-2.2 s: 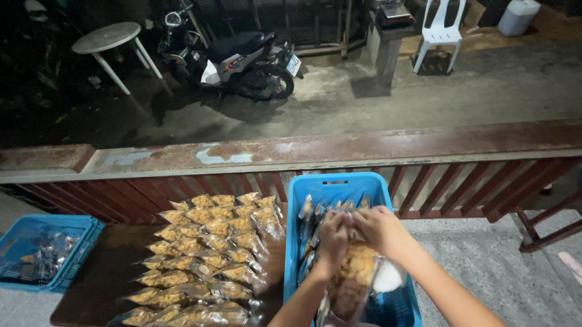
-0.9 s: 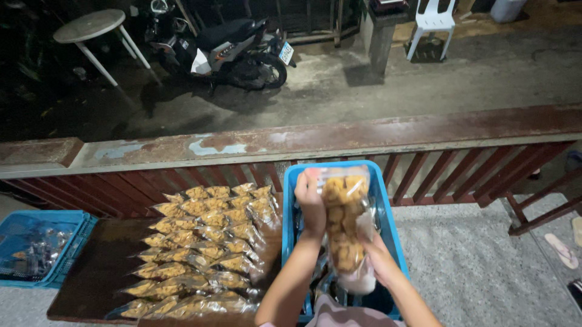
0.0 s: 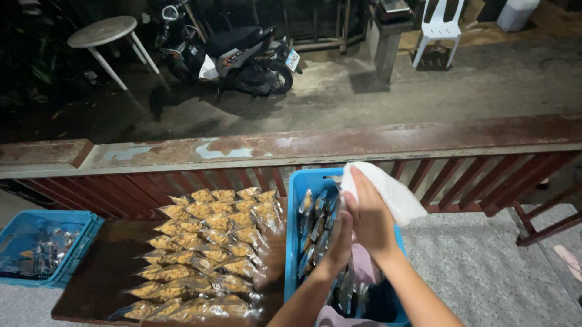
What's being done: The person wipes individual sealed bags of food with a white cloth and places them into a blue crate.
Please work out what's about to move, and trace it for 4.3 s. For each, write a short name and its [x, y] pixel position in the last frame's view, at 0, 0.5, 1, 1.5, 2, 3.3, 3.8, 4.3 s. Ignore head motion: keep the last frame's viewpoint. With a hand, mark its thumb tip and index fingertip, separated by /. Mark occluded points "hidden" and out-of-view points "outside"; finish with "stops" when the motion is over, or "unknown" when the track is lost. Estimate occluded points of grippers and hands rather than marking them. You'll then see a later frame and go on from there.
white cloth: [387, 193] [366, 198] [376, 243] [356, 256] [369, 199] [379, 291] stops
clear foil-backed snack bag: [356, 232] [348, 231] [330, 194] [352, 206] [341, 205] [268, 210] [260, 216] [263, 220]
left hand: [347, 215]/[361, 201] [325, 212]/[347, 197] [315, 186]/[322, 180] [330, 192]/[320, 180] [333, 211]/[329, 196] [259, 216]/[257, 204] [263, 219]/[259, 222] [269, 220]/[263, 222]
right hand: [347, 200]/[354, 175] [341, 215]/[335, 191] [341, 235]/[365, 208] [365, 245]/[378, 224] [336, 212]/[350, 183] [287, 208]/[288, 204] [266, 215]/[267, 209] [268, 221]/[273, 217]

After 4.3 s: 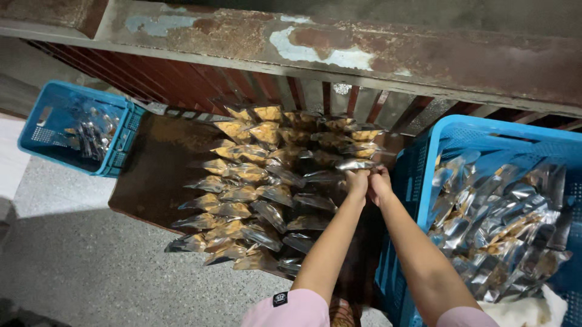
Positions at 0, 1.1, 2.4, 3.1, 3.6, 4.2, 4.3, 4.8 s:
white cloth: [527, 311] [539, 324] outside outside outside outside outside outside
clear foil-backed snack bag: [357, 165] [376, 197] stops
clear foil-backed snack bag: hidden [495, 301] outside outside outside outside outside outside
left hand: [369, 169]/[357, 166] outside/[520, 323] outside outside outside outside outside outside
right hand: [367, 169]/[372, 162] outside outside outside outside outside outside outside

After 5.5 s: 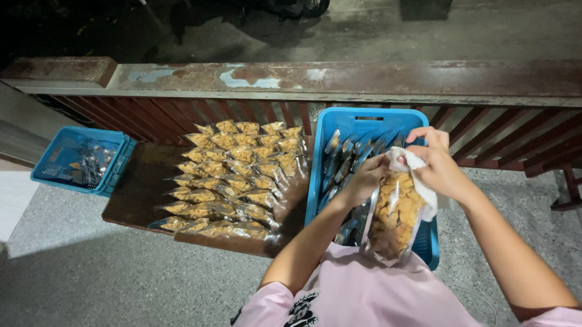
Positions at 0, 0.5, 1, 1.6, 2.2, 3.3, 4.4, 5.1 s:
white cloth: [416, 177] [413, 178] [400, 160] [434, 175] [403, 186] [412, 169] [375, 175] [368, 155]
clear foil-backed snack bag: [395, 211] [392, 212] [393, 213] [385, 209] [375, 210] [371, 191] [370, 172] [353, 147]
left hand: [389, 162]/[402, 162] [385, 157]/[392, 164] [389, 159]/[394, 160] [370, 162]/[376, 164] [371, 154]/[371, 160] [363, 134]/[362, 143] [348, 154]/[374, 140] [325, 143]/[363, 132]
right hand: [411, 166]/[402, 158] [416, 168]/[402, 161] [414, 164]/[397, 160] [450, 161]/[435, 150] [394, 161]/[402, 154] [403, 156]/[405, 158] [362, 185]/[360, 165] [363, 187]/[354, 173]

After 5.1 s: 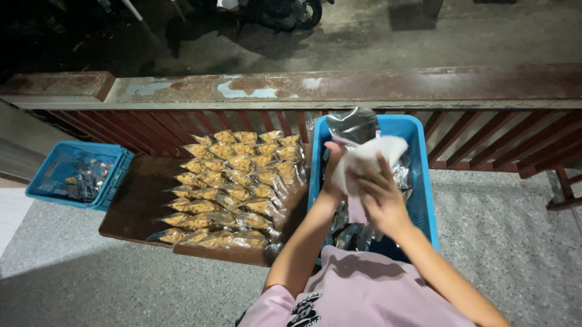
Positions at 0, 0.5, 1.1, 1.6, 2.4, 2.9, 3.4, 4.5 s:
white cloth: [368, 159] [362, 135] [398, 138] [367, 187] [415, 200] [361, 230] stops
clear foil-backed snack bag: [355, 150] [354, 149] [363, 152] [354, 131] [385, 147] [359, 159] [303, 151] [277, 171]
left hand: [327, 147]/[364, 136] [344, 143]/[355, 118] [353, 136]/[369, 129] [335, 110]/[347, 106] [363, 150]/[374, 134] [330, 148]/[352, 139] [291, 149]/[290, 144] [287, 177]/[289, 175]
right hand: [366, 189]/[357, 176] [350, 150]/[371, 117] [359, 143]/[380, 114] [369, 184]/[395, 156] [381, 180]/[401, 146] [376, 211]/[391, 169] [316, 159]/[322, 147] [280, 175]/[279, 170]

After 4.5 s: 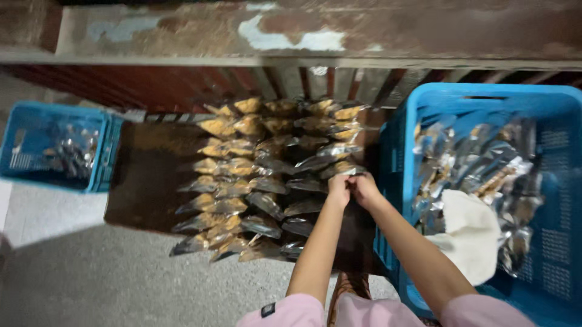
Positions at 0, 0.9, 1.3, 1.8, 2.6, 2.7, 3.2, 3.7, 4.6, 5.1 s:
white cloth: [468, 236] [468, 236] [468, 236] [468, 236] outside outside outside outside outside outside
clear foil-backed snack bag: [344, 171] [375, 201] stops
clear foil-backed snack bag: hidden hidden hidden hidden [517, 273] [517, 273] [550, 283] outside outside outside
large blue plastic crate: [486, 200] [506, 213] [527, 224] outside stops
left hand: [350, 171]/[350, 166] [397, 224]/[391, 210] [398, 223]/[395, 210] [421, 238]/[412, 208] [478, 271]/[471, 241] [502, 272]/[484, 249] [539, 270]/[536, 259] outside outside outside
right hand: [347, 176]/[345, 167] outside outside [540, 277]/[556, 271] outside outside outside outside outside unknown

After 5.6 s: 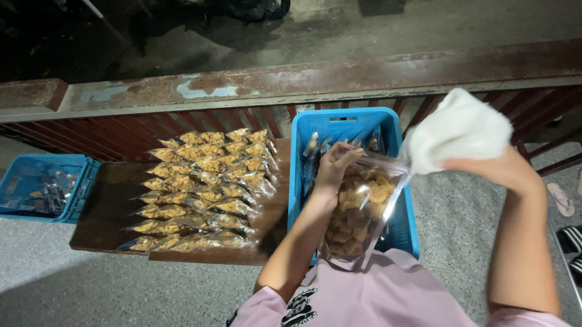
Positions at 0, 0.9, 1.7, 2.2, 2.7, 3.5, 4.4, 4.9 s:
white cloth: [457, 134] [430, 155] [366, 156] [387, 157] [373, 160] [403, 155] [398, 168] [405, 164]
left hand: [358, 152]/[357, 152] [366, 153]/[359, 157] [370, 162]/[366, 148] [382, 159]/[376, 156] [375, 162]/[374, 153] [383, 163]/[376, 157] [369, 156]/[383, 161] [374, 152]/[382, 163]
right hand: [449, 146]/[446, 118] [448, 128]/[438, 113] [383, 181]/[384, 171] [385, 175]/[388, 167] [386, 182]/[382, 162] [408, 152]/[404, 148] [396, 176]/[388, 163] [396, 166]/[384, 157]

